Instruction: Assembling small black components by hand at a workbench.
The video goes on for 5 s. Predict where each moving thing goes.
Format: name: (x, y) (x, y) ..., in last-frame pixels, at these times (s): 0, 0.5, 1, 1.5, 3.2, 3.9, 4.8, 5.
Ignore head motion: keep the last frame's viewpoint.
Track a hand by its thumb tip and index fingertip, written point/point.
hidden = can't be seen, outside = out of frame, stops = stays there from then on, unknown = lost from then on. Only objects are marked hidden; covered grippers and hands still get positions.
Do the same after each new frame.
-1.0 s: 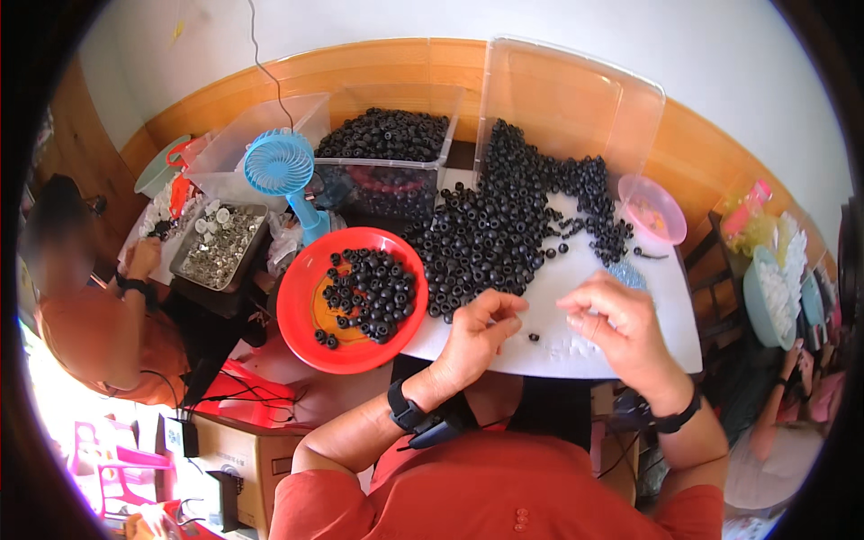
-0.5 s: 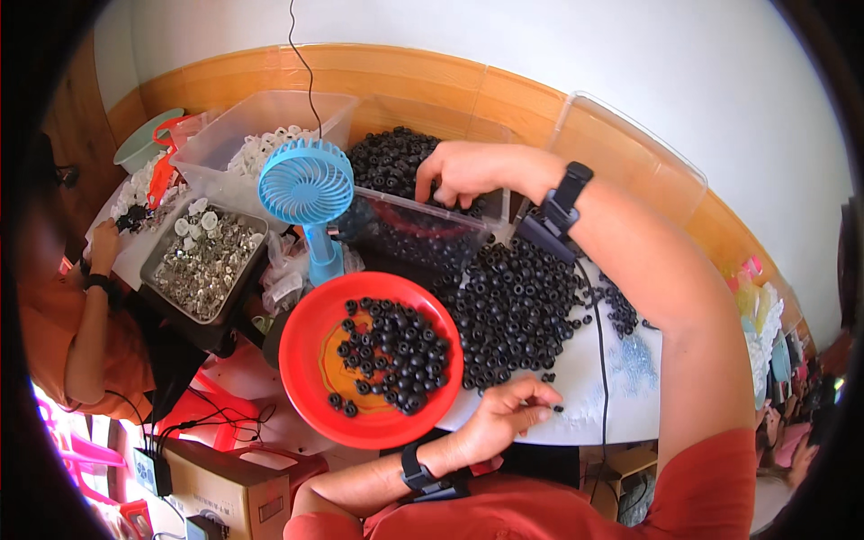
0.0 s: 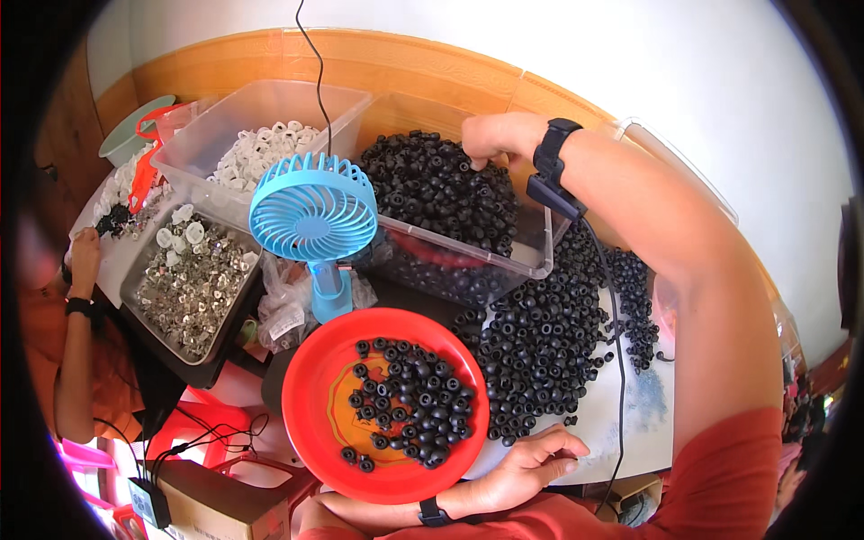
left hand: (572, 466)/(584, 453) (575, 472)/(584, 462) (574, 467)/(586, 455) (571, 465)/(582, 456) (555, 435)/(557, 423) (556, 467)/(558, 444) (555, 440)/(561, 432) (539, 450)/(545, 446)
right hand: (477, 167)/(473, 154) (381, 171)/(375, 155) (510, 177)/(493, 164) (453, 186)/(440, 181) (608, 376)/(601, 369) (575, 479)/(577, 472) (596, 451)/(599, 443) (612, 446)/(613, 441)

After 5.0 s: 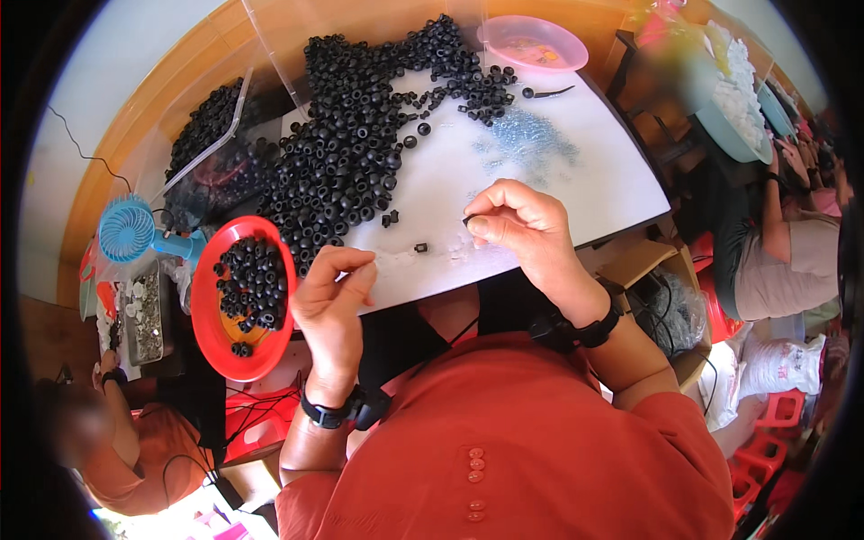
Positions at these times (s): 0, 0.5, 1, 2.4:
small black plastic component: (468, 219) (432, 235) (423, 230) hidden
left hand: (368, 269)/(369, 262) (397, 256)/(409, 238) (395, 236)/(398, 234) (426, 216)/(430, 214)
right hand: (473, 225)/(473, 218) (433, 248)/(443, 235) (422, 237)/(437, 227) (479, 216)/(481, 203)

